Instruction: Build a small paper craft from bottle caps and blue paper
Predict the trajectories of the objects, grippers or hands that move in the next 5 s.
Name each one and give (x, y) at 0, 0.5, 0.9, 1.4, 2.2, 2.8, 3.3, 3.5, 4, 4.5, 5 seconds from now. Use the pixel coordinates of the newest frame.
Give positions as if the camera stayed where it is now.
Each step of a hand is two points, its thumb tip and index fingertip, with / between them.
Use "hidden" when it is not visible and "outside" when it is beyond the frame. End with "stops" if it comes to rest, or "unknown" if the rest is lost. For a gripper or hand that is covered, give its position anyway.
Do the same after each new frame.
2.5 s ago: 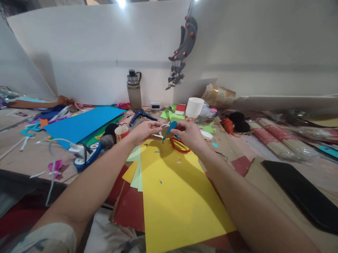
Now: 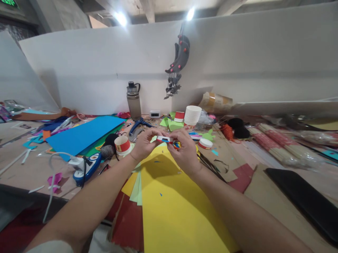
white round cap with red side: (163, 138) (162, 140) (162, 139) (161, 138) (161, 138) (160, 137) (159, 138) (160, 139) (160, 137) (161, 136) (151, 136)
left hand: (164, 140)/(162, 137) (163, 140)/(164, 139) (164, 141)/(164, 138) (163, 140)/(164, 138) (164, 139)/(162, 137) (163, 138)/(163, 137) (161, 139)/(164, 137) (161, 140)/(165, 139) (163, 139)/(163, 137) (165, 137)/(165, 138) (155, 129)/(153, 135)
right hand: (170, 141)/(168, 140) (169, 143)/(169, 143) (171, 143)/(169, 136) (169, 143)/(170, 137) (170, 142)/(169, 141) (168, 144)/(169, 135) (169, 137)/(167, 137) (168, 139)/(166, 140) (172, 133)/(169, 135) (170, 138)/(171, 139) (172, 142)/(166, 143)

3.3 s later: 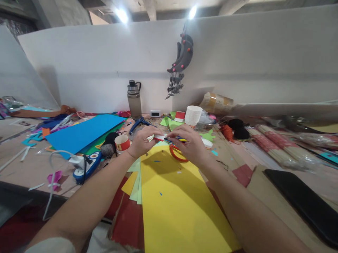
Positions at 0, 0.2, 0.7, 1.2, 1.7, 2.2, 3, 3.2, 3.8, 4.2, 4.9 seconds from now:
white round cap with red side: (160, 138) (161, 139) (161, 136) (162, 136) (152, 136) (155, 161) stops
cardboard disc with blue paper: (167, 139) (168, 141) (168, 139) (166, 140) (165, 139) (164, 137) (158, 133) (156, 130) (149, 124) (145, 123) (155, 146)
scissors with red and yellow handles: (177, 150) (177, 150) (177, 150) (177, 150) (177, 150) (177, 150) (175, 146) (175, 146) (178, 132) (171, 140) (172, 139)
left hand: (162, 138)/(164, 137) (161, 139)/(165, 139) (163, 139)/(163, 137) (165, 137)/(166, 137) (156, 129)/(153, 134) (163, 140)/(162, 130) (157, 135)/(161, 134) (156, 133)/(159, 132) (149, 127)/(151, 128) (142, 124)/(145, 124) (156, 143)/(154, 141)
right hand: (170, 137)/(167, 137) (168, 139)/(167, 140) (173, 133)/(170, 135) (170, 138)/(171, 139) (172, 142)/(167, 143) (175, 138)/(172, 138) (176, 145)/(176, 148) (180, 150)/(177, 146) (179, 138)/(175, 125) (173, 143)/(168, 132) (169, 145)/(167, 137)

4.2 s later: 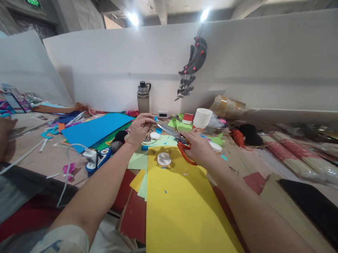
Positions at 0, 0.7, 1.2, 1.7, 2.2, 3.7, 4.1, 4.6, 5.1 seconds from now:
white round cap with red side: (164, 160) (164, 160) (168, 154) (152, 124) (154, 126) (153, 125) (157, 129) (167, 151) (168, 161)
cardboard disc with blue paper: (155, 122) (163, 146) (162, 146) (161, 146) (161, 146) (161, 146) (161, 146) (163, 145) (164, 144)
scissors with red and yellow handles: (180, 140) (180, 139) (188, 135) (182, 140) (182, 140) (181, 140) (186, 135) (185, 137) (187, 135)
left hand: (152, 123)/(155, 123) (164, 143)/(162, 140) (168, 162)/(169, 151) (157, 130)/(155, 118) (158, 132)/(157, 119) (158, 132)/(158, 121) (161, 137)/(159, 122) (172, 152)/(171, 150) (166, 149)/(164, 141)
right hand: (182, 144)/(177, 132) (177, 145)/(175, 137) (181, 137)/(181, 131) (182, 143)/(178, 135) (183, 143)/(179, 135) (184, 144)/(180, 136) (186, 138)/(183, 130) stops

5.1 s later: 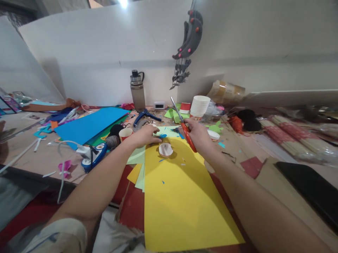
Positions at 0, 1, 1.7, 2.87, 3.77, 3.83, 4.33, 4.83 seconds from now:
cardboard disc with blue paper: (160, 136) (143, 109) (139, 106) (154, 114) (160, 125) (160, 125) (155, 117) (157, 117)
scissors with red and yellow handles: (183, 125) (166, 134) (176, 135) (174, 142) stops
blue hot glue gun: hidden (194, 127) (194, 127) (188, 127) (198, 111) (199, 111) (192, 113) (188, 115)
left hand: (162, 141)/(161, 133) (152, 116)/(146, 101) (147, 108)/(143, 104) (157, 119)/(155, 114) (162, 127)/(161, 124) (161, 126)/(160, 123) (158, 123)/(158, 116) (160, 125)/(158, 116)
right hand: (182, 129)/(180, 123) (169, 140)/(166, 133) (176, 139)/(180, 136) (191, 133)/(190, 134) (194, 117)/(197, 120) (195, 115)/(199, 119) (188, 123)/(188, 124) unknown

